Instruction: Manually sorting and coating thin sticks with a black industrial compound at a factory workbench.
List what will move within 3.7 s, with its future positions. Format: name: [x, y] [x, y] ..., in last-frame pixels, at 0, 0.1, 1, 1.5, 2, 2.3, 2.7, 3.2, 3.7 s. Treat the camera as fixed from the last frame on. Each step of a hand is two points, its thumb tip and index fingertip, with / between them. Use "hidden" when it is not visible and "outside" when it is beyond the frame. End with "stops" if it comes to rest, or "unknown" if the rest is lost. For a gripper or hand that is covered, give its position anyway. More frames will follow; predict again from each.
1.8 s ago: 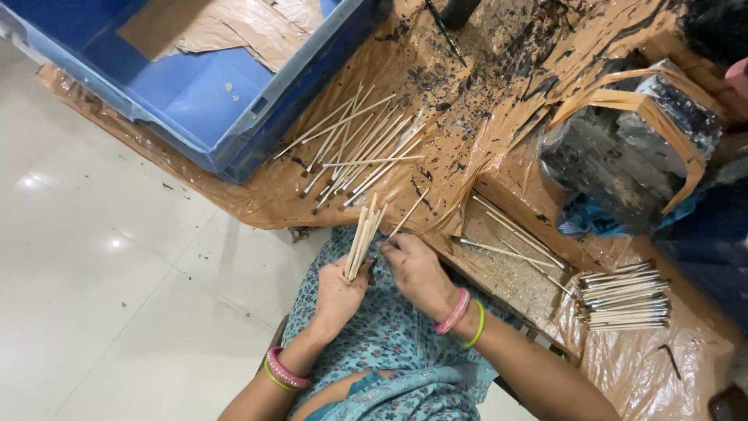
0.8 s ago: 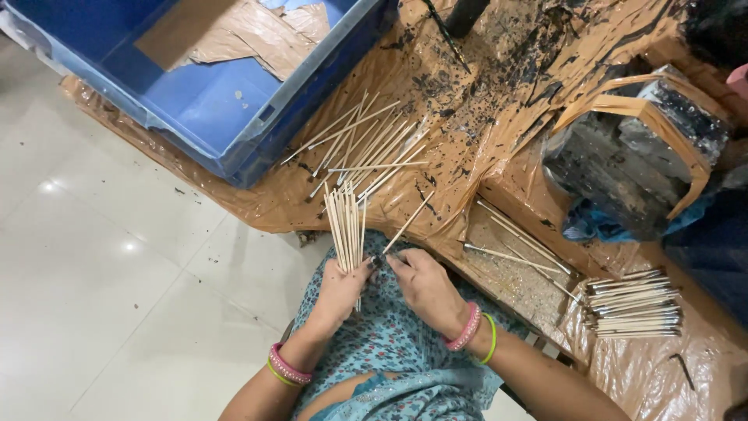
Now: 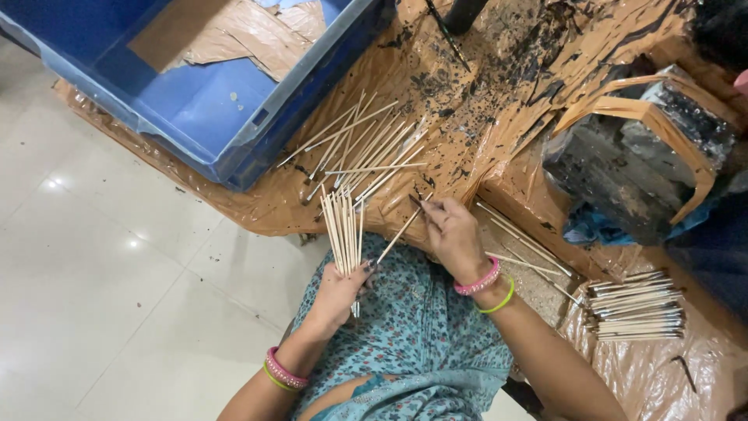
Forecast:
bundle of thin wooden brush sticks: [345, 239] [346, 235] [354, 234] [359, 212] [356, 233] [361, 247] [352, 256] [351, 250] [354, 250]
small black scraping blade: [417, 202] [416, 204] [408, 225] [403, 237] [412, 247] [420, 238] [415, 238] [427, 220] hidden
left hand: [368, 264]/[375, 271] [369, 264]/[372, 273] [371, 266]/[373, 277] [366, 242]/[371, 238] [377, 267]/[385, 248] [373, 281]/[384, 272] [366, 290]/[368, 285] [370, 275]/[372, 284] [374, 272]/[378, 274]
right hand: [421, 222]/[415, 209] [412, 238]/[406, 224] [409, 240]/[401, 219] [405, 257]/[398, 237] [422, 261]/[415, 244] [429, 249]/[423, 236] [424, 249]/[418, 235] [436, 228]/[432, 212] [415, 251]/[408, 230]

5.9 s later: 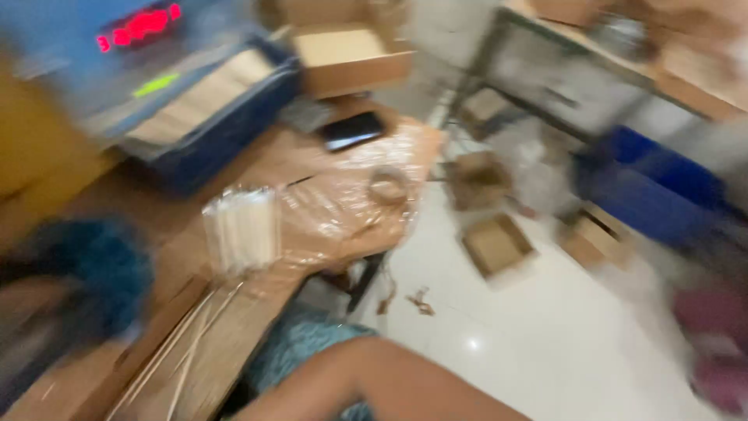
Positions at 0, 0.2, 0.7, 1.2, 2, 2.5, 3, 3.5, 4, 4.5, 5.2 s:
bundle of thin wooden brush sticks: hidden [172, 381] outside outside [35, 384] [97, 385] [148, 385] [190, 386] [184, 397] [212, 379] [219, 378]
small black scraping blade: hidden hidden [174, 352] outside [86, 265] hidden hidden hidden hidden hidden hidden
left hand: [226, 384]/[233, 389] [218, 385]/[230, 396] [209, 411]/[222, 420] outside [74, 400]/[82, 401] unknown
right hand: [132, 402]/[121, 395] [230, 371]/[206, 370] [193, 365]/[167, 364] outside [96, 269]/[81, 260] [154, 324]/[142, 311] [225, 362]/[215, 356] [218, 342]/[199, 340] [219, 372]/[194, 375] [217, 386]/[196, 387] [221, 359]/[209, 356]

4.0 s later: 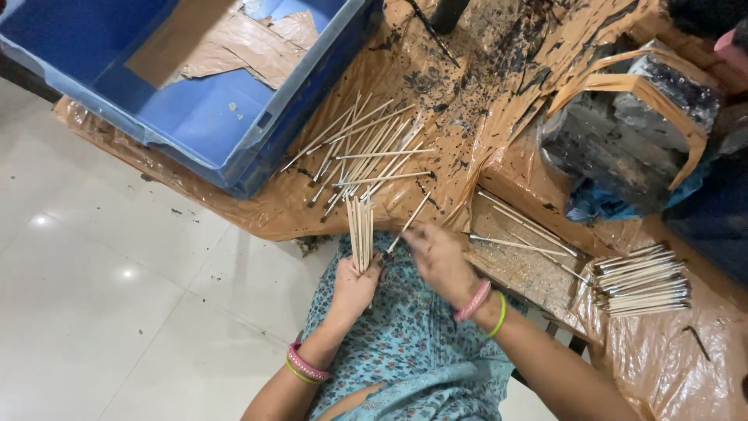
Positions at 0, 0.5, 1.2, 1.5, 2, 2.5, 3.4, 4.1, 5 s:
bundle of thin wooden brush sticks: [361, 236] [393, 248] [397, 252] [371, 239] [377, 167] [332, 243] [369, 244] [374, 239] [368, 246]
small black scraping blade: hidden hidden hidden hidden [419, 169] [447, 165] hidden hidden [396, 264]
left hand: [380, 259]/[381, 271] [383, 264]/[380, 268] [384, 268]/[384, 261] [381, 258]/[380, 266] [381, 191]/[383, 200] [351, 268]/[355, 272] [388, 269]/[388, 280] [390, 268]/[393, 277] [384, 273]/[386, 275]
right hand: [414, 251]/[403, 235] [409, 258]/[400, 243] [417, 245]/[412, 235] [417, 242]/[410, 223] [426, 172]/[419, 157] [449, 169]/[440, 154] [429, 243]/[422, 223] [426, 258]/[415, 238] [416, 273]/[407, 255]

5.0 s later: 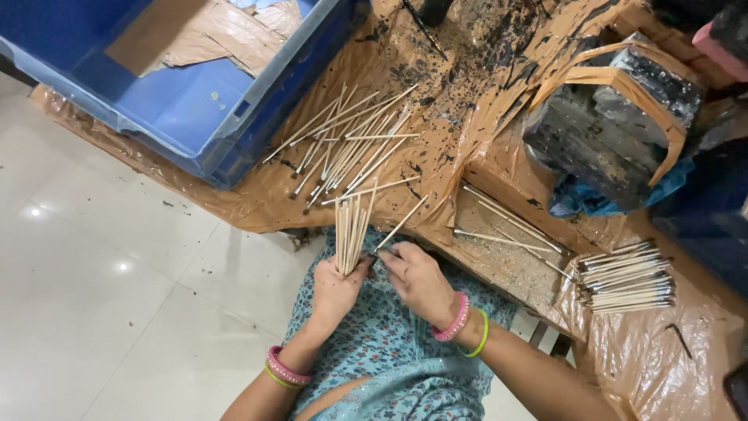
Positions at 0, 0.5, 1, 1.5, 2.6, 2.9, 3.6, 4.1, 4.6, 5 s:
bundle of thin wooden brush sticks: [349, 236] [367, 246] [370, 240] [356, 238] [348, 223] [354, 145] [362, 232] [345, 232] [348, 238] [358, 246]
small black scraping blade: [376, 254] [408, 205] [379, 249] [402, 216] [373, 237] [428, 219] [424, 219] [407, 227] [390, 234] [401, 209]
left hand: [365, 263]/[367, 266] [369, 265]/[366, 270] [369, 263]/[364, 270] [370, 263]/[372, 265] [362, 251]/[367, 250] [336, 174]/[335, 159] [370, 267]/[373, 269] [362, 263]/[360, 277] [366, 268]/[366, 279] [369, 269]/[371, 273]
right hand: [397, 263]/[388, 245] [415, 229]/[405, 211] [397, 254]/[391, 246] [412, 236]/[400, 221] [391, 255]/[382, 234] [433, 231]/[428, 214] [432, 229]/[426, 217] [402, 240]/[393, 221] [402, 247]/[392, 231] [411, 232]/[397, 217]

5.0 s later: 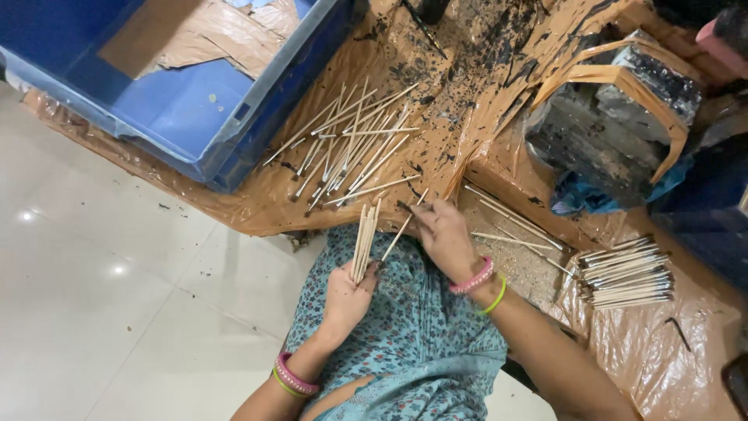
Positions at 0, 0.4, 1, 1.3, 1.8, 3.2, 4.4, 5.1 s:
bundle of thin wooden brush sticks: [363, 244] [377, 248] [350, 237] [348, 233] [359, 229] [364, 173] [352, 234] [382, 242]
small black scraping blade: [406, 207] [408, 206] [412, 204] [408, 203] [378, 246] [424, 215] [423, 195] [410, 206]
left hand: [375, 267]/[376, 271] [376, 265]/[372, 274] [372, 264]/[374, 277] [373, 264]/[381, 268] [373, 260]/[376, 267] [344, 201]/[343, 195] [368, 260]/[370, 263] [373, 259]/[369, 265]
right hand: [417, 230]/[402, 215] [406, 245]/[397, 233] [420, 229]/[406, 210] [418, 231]/[407, 214] [402, 250]/[392, 231] [430, 228]/[425, 211] [419, 226]/[413, 209] [416, 226]/[408, 211]

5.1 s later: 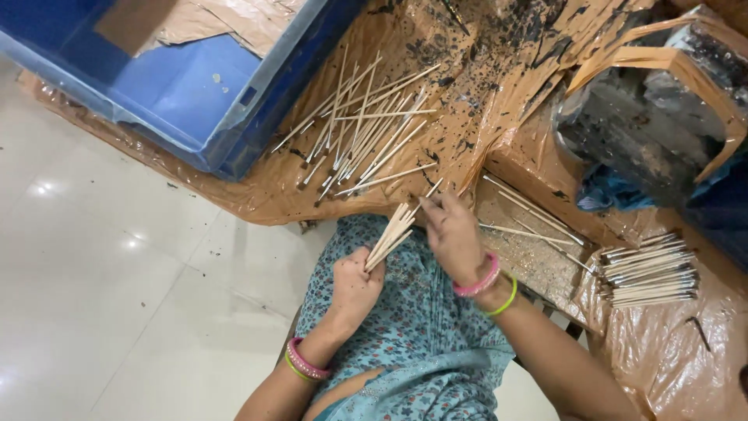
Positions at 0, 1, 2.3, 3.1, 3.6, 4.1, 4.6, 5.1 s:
bundle of thin wooden brush sticks: [389, 237] [364, 228] [393, 228] [362, 229] [366, 229] [386, 243] [353, 226] [362, 232]
small black scraping blade: [418, 200] [417, 191] [418, 235] [450, 193] [428, 182] [427, 186] [426, 191] [390, 242]
left hand: [380, 255]/[375, 261] [376, 252]/[377, 256] [394, 263]/[400, 256] [377, 259]/[378, 263] [376, 257]/[378, 264] [378, 260]/[374, 265] [377, 257]/[380, 267] [379, 260]/[379, 270]
right hand: [425, 221]/[417, 205] [421, 217]/[416, 206] [433, 248]/[426, 234] [460, 204]/[453, 188] [431, 214]/[421, 195] [410, 237]/[407, 229] [431, 216]/[419, 201] [402, 246]/[401, 242]

